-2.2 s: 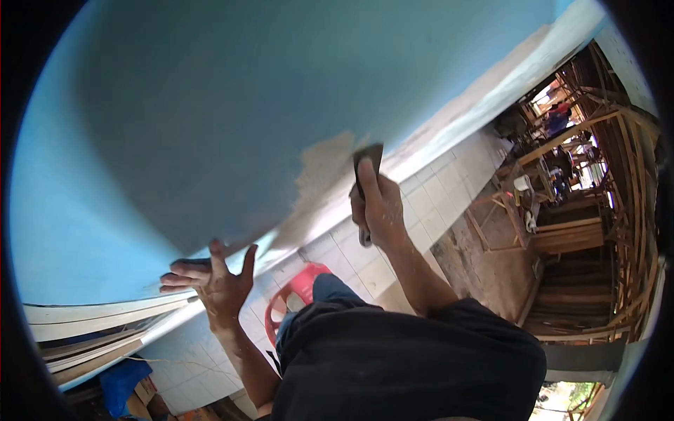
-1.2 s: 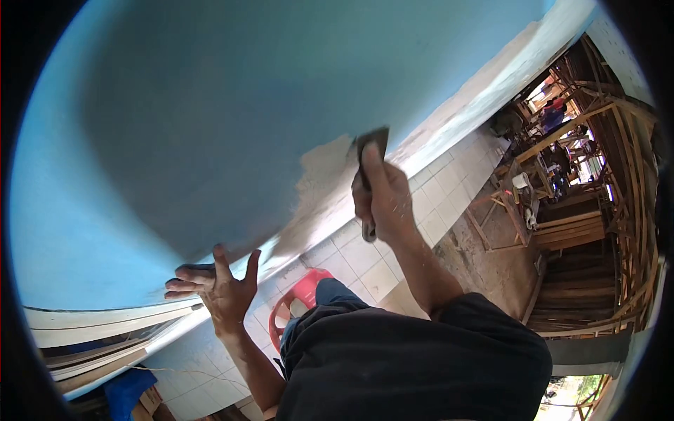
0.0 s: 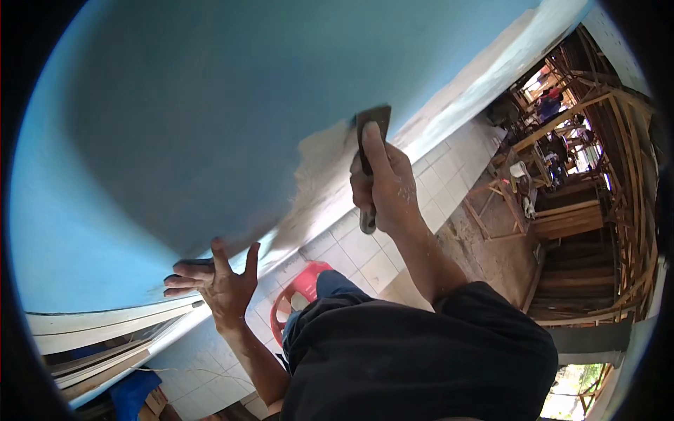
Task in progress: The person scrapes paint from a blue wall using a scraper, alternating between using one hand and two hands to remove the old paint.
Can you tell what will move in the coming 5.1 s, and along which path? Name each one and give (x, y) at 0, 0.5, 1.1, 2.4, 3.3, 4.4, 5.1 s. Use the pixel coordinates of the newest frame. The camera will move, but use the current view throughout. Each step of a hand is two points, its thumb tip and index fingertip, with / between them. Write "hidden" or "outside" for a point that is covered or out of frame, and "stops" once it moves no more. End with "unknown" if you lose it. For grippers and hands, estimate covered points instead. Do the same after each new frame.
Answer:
metal paint scraper: (370, 152) (364, 163) (371, 158) (400, 305) (390, 266) (366, 171) (366, 177)
left hand: (256, 249)/(216, 236) (255, 249)/(213, 233) (253, 249)/(212, 233) (308, 262)/(298, 242) (375, 214)/(381, 191) outside (363, 19)/outside
right hand: (369, 136)/(362, 180) (364, 141)/(358, 181) (372, 136)/(363, 176) (396, 306)/(396, 304) (388, 270)/(388, 270) (362, 169)/(356, 192) (366, 173)/(355, 195)

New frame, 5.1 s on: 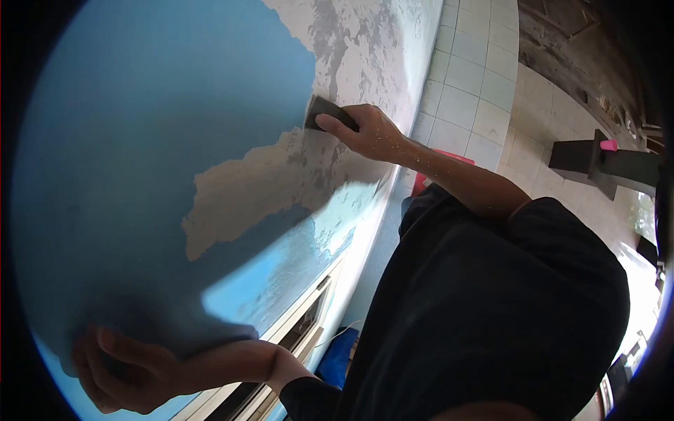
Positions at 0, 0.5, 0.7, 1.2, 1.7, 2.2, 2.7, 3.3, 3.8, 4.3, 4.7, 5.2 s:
metal paint scraper: (335, 116) (331, 111) (336, 113) (326, 102) (335, 107) (331, 106) (335, 108) (333, 109) (330, 110) (327, 110) stops
left hand: (100, 326)/(85, 327) (109, 312)/(95, 314) (108, 317)/(94, 318) (184, 286)/(150, 306) (224, 280)/(192, 306) stops
right hand: (323, 122)/(346, 138) (319, 120)/(337, 135) (320, 119)/(336, 131) (313, 112)/(332, 125) (322, 117)/(343, 129) (315, 113)/(335, 125) (317, 111)/(332, 125) (316, 116)/(332, 126) (316, 118)/(332, 130) (316, 120)/(333, 132) stops

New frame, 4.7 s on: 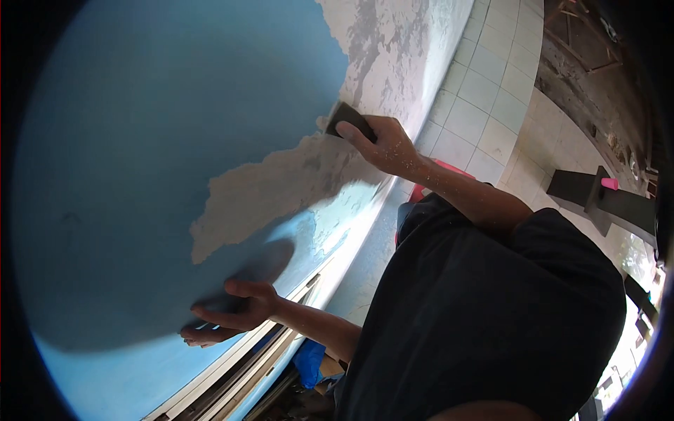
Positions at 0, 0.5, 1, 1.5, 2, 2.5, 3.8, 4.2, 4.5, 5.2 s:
metal paint scraper: (355, 123) (349, 122) (350, 125) (349, 124) (334, 113) (346, 121) (340, 122) (348, 128) (348, 128) (339, 123)
right hand: (339, 128)/(349, 139) (339, 130)/(348, 138) (335, 131)/(345, 141) (336, 131)/(342, 140) (322, 122)/(340, 142) (333, 129)/(344, 143) (326, 131)/(339, 145) (332, 131)/(344, 147) (332, 131)/(344, 146) (323, 129)/(338, 143)

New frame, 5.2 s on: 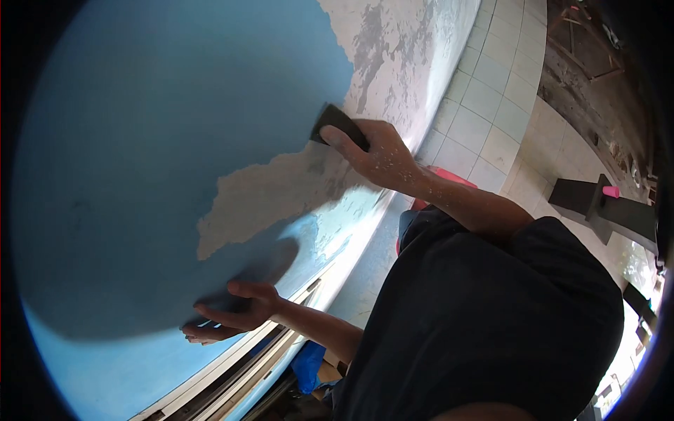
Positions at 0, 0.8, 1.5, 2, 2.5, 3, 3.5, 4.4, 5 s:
metal paint scraper: (344, 128) (352, 138) (347, 130) (346, 143) (329, 131) (337, 146) (333, 145) (329, 146) (327, 148)
left hand: (229, 285)/(191, 304) (227, 289)/(193, 306) (252, 284)/(224, 297) (256, 288)/(232, 299) (257, 290)/(234, 300) (256, 291)/(235, 304) unknown
right hand: (329, 134)/(342, 148) (334, 140)/(349, 156) (331, 131)/(349, 153) (330, 132)/(351, 155) (318, 126)/(341, 155) (321, 137)/(343, 161) (315, 136)/(339, 161) stops

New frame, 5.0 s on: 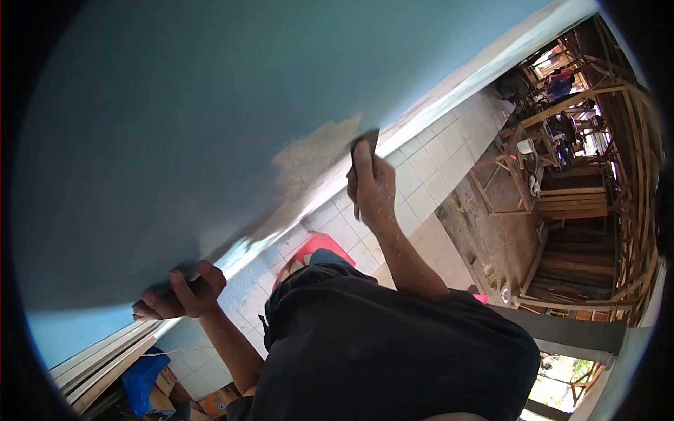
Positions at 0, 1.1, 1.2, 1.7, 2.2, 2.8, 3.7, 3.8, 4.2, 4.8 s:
metal paint scraper: (361, 160) (375, 143) (361, 160) (372, 145) (372, 148) (374, 144) (373, 151) (370, 152) (367, 156) (371, 152)
right hand: (363, 144)/(356, 175) (376, 132)/(364, 168) (360, 143)/(355, 176) (373, 134)/(362, 172) (377, 126)/(366, 168) (375, 126)/(360, 161) (376, 134)/(365, 168) (370, 140)/(357, 170) stops

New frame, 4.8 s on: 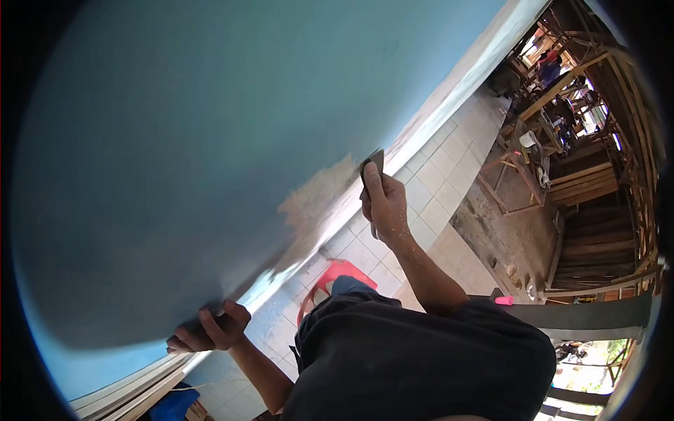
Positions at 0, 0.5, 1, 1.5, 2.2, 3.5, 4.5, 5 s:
metal paint scraper: (372, 179) (370, 183) (375, 173) (379, 167) (370, 182) (372, 175) stops
right hand: (367, 164)/(360, 194) (369, 166)/(366, 198) (376, 157)/(372, 193) (377, 151)/(373, 188) (368, 165)/(364, 196) (368, 162)/(367, 197) (372, 154)/(371, 191) (369, 160)/(365, 193)

